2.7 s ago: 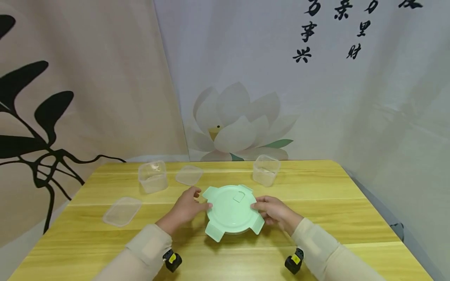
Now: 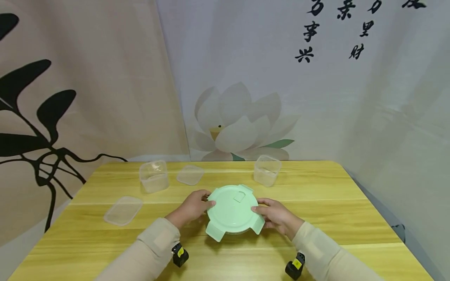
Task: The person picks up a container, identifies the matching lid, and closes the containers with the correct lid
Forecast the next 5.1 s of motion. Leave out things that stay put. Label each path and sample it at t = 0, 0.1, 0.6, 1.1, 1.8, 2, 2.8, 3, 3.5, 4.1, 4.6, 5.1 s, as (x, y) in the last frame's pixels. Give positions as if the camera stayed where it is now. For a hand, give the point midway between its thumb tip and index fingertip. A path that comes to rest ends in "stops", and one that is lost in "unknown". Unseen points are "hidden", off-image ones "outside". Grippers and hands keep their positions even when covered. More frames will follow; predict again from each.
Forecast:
left hand: (210, 199) (210, 199) (207, 199) (209, 210) (209, 202) (210, 201) (210, 198) (210, 197) (209, 205) (208, 200) stops

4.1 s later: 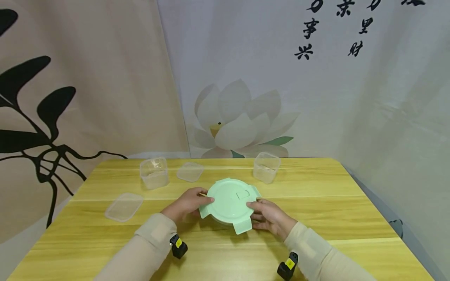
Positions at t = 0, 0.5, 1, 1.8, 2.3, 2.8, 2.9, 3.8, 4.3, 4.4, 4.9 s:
left hand: (208, 197) (208, 194) (207, 194) (198, 204) (196, 208) (200, 208) (200, 208) (202, 208) (203, 206) stops

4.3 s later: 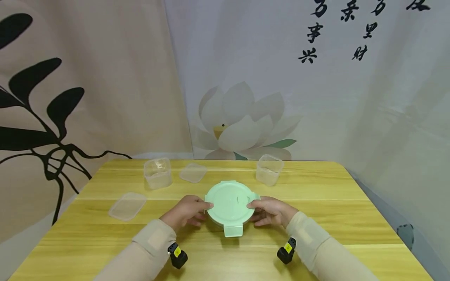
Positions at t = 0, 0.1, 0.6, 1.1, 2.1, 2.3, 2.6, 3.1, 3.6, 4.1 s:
left hand: (206, 207) (206, 206) (206, 204) (206, 212) (205, 201) (207, 203) (207, 204) (207, 202) (206, 196) (205, 194)

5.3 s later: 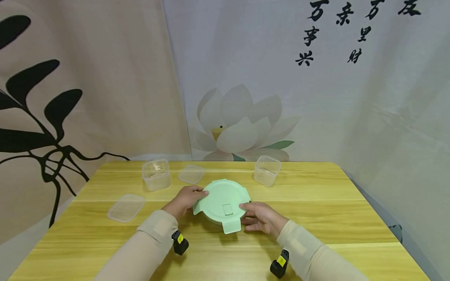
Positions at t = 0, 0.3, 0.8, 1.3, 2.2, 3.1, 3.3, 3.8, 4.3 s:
left hand: (202, 192) (204, 195) (205, 194) (207, 193) (202, 193) (198, 202) (201, 204) stops
right hand: (236, 207) (236, 207) (242, 199) (239, 198) stops

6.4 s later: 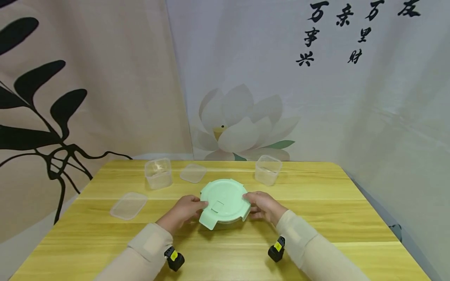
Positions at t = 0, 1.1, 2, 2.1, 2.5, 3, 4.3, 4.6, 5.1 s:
left hand: (201, 202) (203, 194) (204, 189) (203, 189) (200, 194) (203, 196) (200, 194) (196, 197) (200, 201)
right hand: (239, 198) (238, 208) (236, 218) (238, 216) (248, 200) (239, 196) stops

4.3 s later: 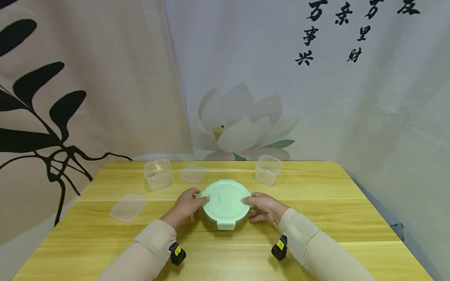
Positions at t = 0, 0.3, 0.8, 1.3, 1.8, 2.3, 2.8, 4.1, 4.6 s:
left hand: (200, 195) (196, 198) (200, 202) (202, 202) (202, 202) (203, 203) (202, 200) (202, 202) (207, 202)
right hand: (239, 200) (239, 199) (239, 198) (239, 198) (238, 198) (238, 198) (240, 199) (241, 207) (246, 208)

